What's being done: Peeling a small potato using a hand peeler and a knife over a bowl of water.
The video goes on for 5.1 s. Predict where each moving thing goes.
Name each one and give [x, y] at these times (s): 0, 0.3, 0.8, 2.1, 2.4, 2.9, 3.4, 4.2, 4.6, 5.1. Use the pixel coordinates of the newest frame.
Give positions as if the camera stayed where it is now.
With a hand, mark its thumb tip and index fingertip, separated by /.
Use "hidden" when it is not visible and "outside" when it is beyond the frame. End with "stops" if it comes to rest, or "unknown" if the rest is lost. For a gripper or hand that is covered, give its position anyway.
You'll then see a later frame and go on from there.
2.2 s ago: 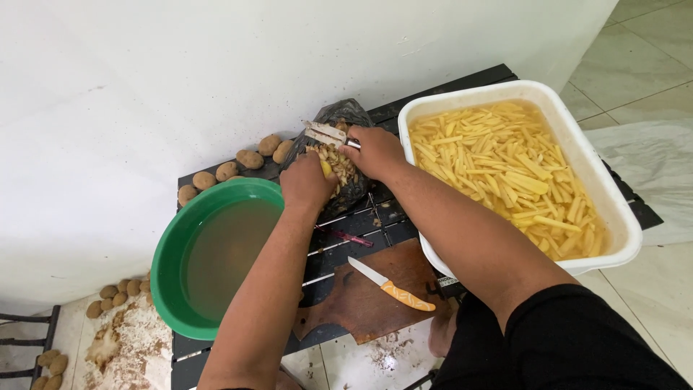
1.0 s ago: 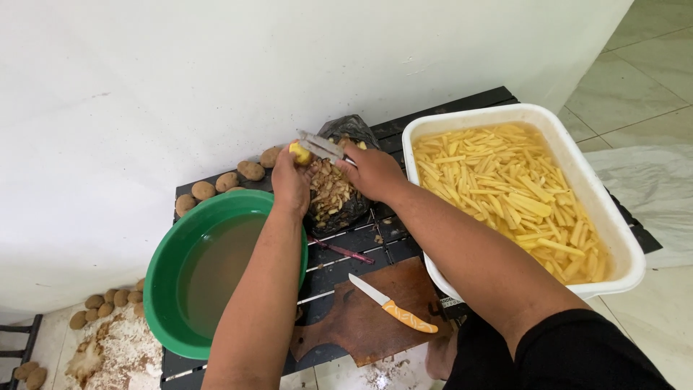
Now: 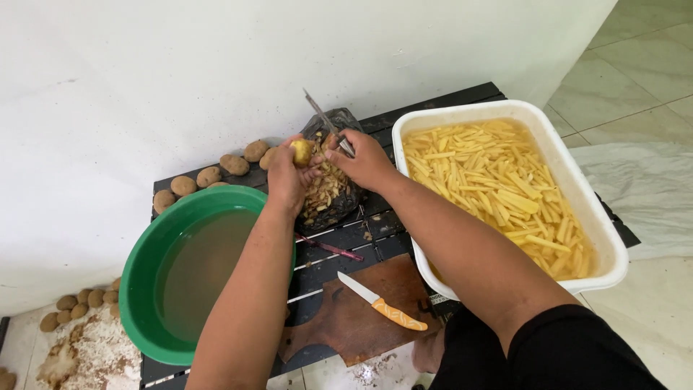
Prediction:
small yellow potato: [301, 151] [316, 152] [303, 149] [305, 145] [294, 146] [299, 146] [308, 145] [296, 152] [318, 151] [303, 147]
metal hand peeler: [329, 126] [329, 130] [331, 140] [321, 135] [314, 145] [318, 143] [330, 138] [316, 147] [330, 135] [321, 139]
left hand: [290, 150]/[298, 138] [312, 150]/[317, 138] [314, 147]/[300, 140] [304, 153]/[296, 135] [299, 151]/[283, 138] [305, 154]/[289, 136] [309, 159]/[299, 134] [307, 155]/[285, 138] [325, 155]/[308, 135] [314, 152]/[296, 141]
right hand: [328, 146]/[330, 144] [328, 149]/[331, 141] [336, 154]/[349, 162] [333, 143]/[329, 155] [326, 153]/[328, 155] [325, 151]/[332, 143] [341, 139]/[349, 163] [322, 155]/[330, 149] [339, 142]/[344, 156] [335, 146]/[340, 160]

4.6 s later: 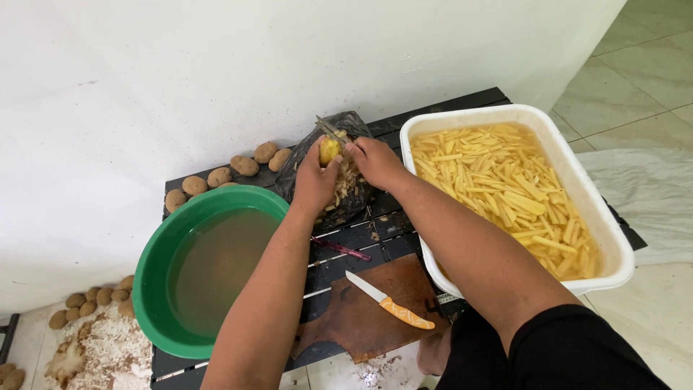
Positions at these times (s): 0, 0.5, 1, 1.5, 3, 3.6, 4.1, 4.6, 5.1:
small yellow potato: [329, 151] [314, 148] [304, 136] [292, 147] [314, 146] [309, 141] [306, 145] [316, 144] [299, 156]
metal hand peeler: [340, 136] [332, 140] [327, 143] [322, 147] [328, 138] [331, 137] [330, 143] [338, 135] [323, 153]
left hand: [336, 155]/[319, 135] [325, 153]/[307, 141] [300, 137]/[294, 133] [282, 141]/[306, 143] [298, 143]/[302, 131] [302, 143]/[301, 140] [306, 145]/[300, 136] [316, 148]/[310, 135] [292, 149]/[301, 144]
right hand: [349, 143]/[353, 157] [345, 146]/[350, 161] [345, 146]/[344, 167] [335, 156]/[342, 166] [337, 146]/[350, 166] [345, 145]/[351, 163] [340, 149]/[347, 163] [350, 139]/[357, 163] [332, 161]/[343, 167]

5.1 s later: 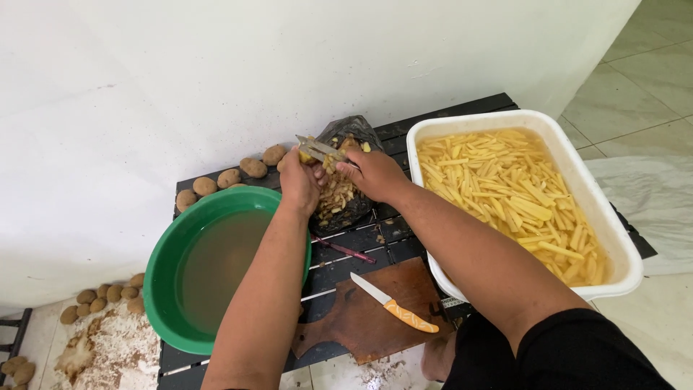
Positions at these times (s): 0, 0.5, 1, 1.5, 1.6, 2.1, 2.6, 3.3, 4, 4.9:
small yellow potato: [306, 156] [308, 143] [320, 152] [307, 154] [309, 154] [313, 152] [324, 153] [304, 152] [318, 158] [317, 155]
metal hand peeler: [329, 153] [327, 156] [335, 141] [329, 154] [331, 152] [335, 145] [341, 141] [327, 163] [340, 146] [339, 140]
left hand: [299, 149]/[308, 144] [294, 148]/[317, 149] [308, 148]/[327, 151] [294, 153]/[297, 149] [295, 152]/[288, 146] [301, 152]/[296, 146] [310, 149]/[318, 141] [292, 150]/[303, 157] [305, 143]/[332, 154] [301, 147]/[329, 162]
right hand: [338, 160]/[349, 168] [336, 163]/[344, 158] [340, 154]/[346, 143] [341, 162]/[345, 163] [340, 162]/[346, 158] [346, 155]/[355, 170] [350, 149]/[360, 168] [334, 169]/[340, 157] [351, 151]/[361, 173] [349, 146]/[361, 169]

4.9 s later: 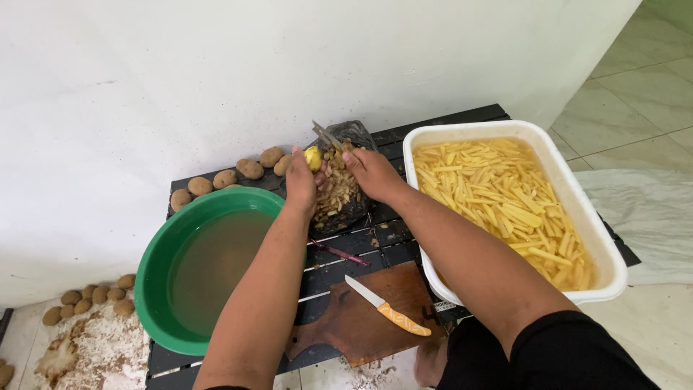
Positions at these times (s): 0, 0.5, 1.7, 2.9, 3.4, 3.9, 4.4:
small yellow potato: [313, 158] [315, 159] [319, 161] [324, 154] [299, 143] [320, 152] [302, 159]
metal hand peeler: [336, 144] [330, 152] [337, 142] [338, 144] [326, 158] [341, 138] [333, 146]
left hand: [298, 150]/[325, 165] [305, 158]/[301, 151] [302, 151]/[329, 171] [321, 151]/[317, 140] [290, 146]/[298, 138] [309, 147]/[323, 145] [281, 147]/[311, 148]
right hand: [345, 150]/[356, 173] [338, 162]/[344, 158] [348, 149]/[357, 172] [343, 145]/[354, 170] [336, 168]/[340, 157] [346, 149]/[358, 167] [340, 156]/[352, 173]

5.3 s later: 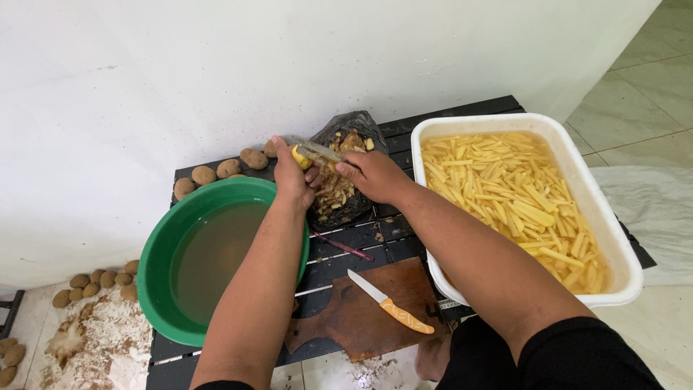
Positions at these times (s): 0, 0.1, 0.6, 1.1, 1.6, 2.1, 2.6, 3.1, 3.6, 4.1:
small yellow potato: [301, 157] [300, 158] [302, 155] [309, 160] [299, 149] [307, 150] [298, 143] [305, 142] [322, 152] [297, 151]
metal hand peeler: [327, 155] [326, 157] [330, 150] [329, 152] [330, 156] [340, 138] [323, 160] [322, 157] [336, 141] [344, 144]
left hand: [277, 141]/[312, 154] [278, 142]/[309, 157] [280, 138]/[309, 155] [298, 143]/[316, 159] [284, 137]/[304, 158] [287, 139]/[312, 153] [284, 140]/[304, 132] [290, 140]/[312, 133] [309, 145]/[327, 142] [302, 137]/[297, 126]
right hand: [344, 165]/[341, 155] [343, 166]/[340, 150] [342, 157]/[355, 176] [346, 165]/[342, 154] [339, 164]/[343, 155] [349, 149]/[362, 171] [335, 164]/[344, 177] [334, 165]/[339, 172] [346, 147]/[354, 167] [347, 153]/[360, 159]

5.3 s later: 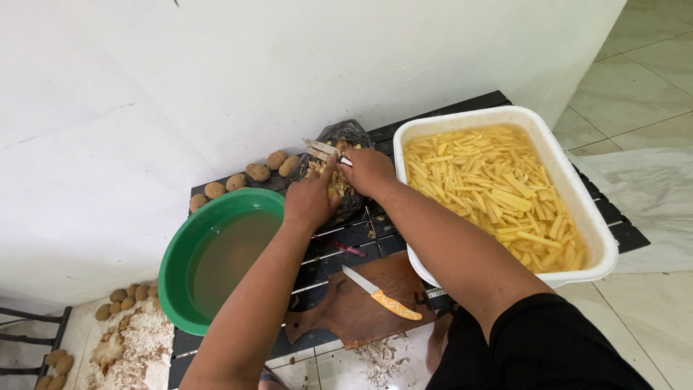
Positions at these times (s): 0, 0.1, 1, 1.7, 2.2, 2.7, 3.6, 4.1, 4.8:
small yellow potato: hidden hidden [228, 225] [219, 274] [257, 292] [332, 302] [340, 302] stops
metal hand peeler: [332, 153] [336, 153] [335, 140] [342, 219] [358, 236] stops
orange-handled knife: [379, 295] [379, 295] [379, 295] [379, 295] [377, 293] [382, 287] [366, 326] [356, 317] [351, 319]
left hand: [335, 193]/[331, 156] [333, 192]/[329, 157] [218, 212]/[230, 226] [235, 278]/[219, 259] [274, 304]/[257, 277] [348, 315]/[331, 284] [343, 313]/[333, 290] stops
right hand: [341, 161]/[348, 164] [342, 159]/[350, 162] [343, 154]/[351, 144] [344, 238]/[342, 224] [364, 305]/[371, 289] [382, 302]/[390, 298] [371, 358]/[358, 324] [358, 357]/[351, 328] [359, 357]/[342, 323]

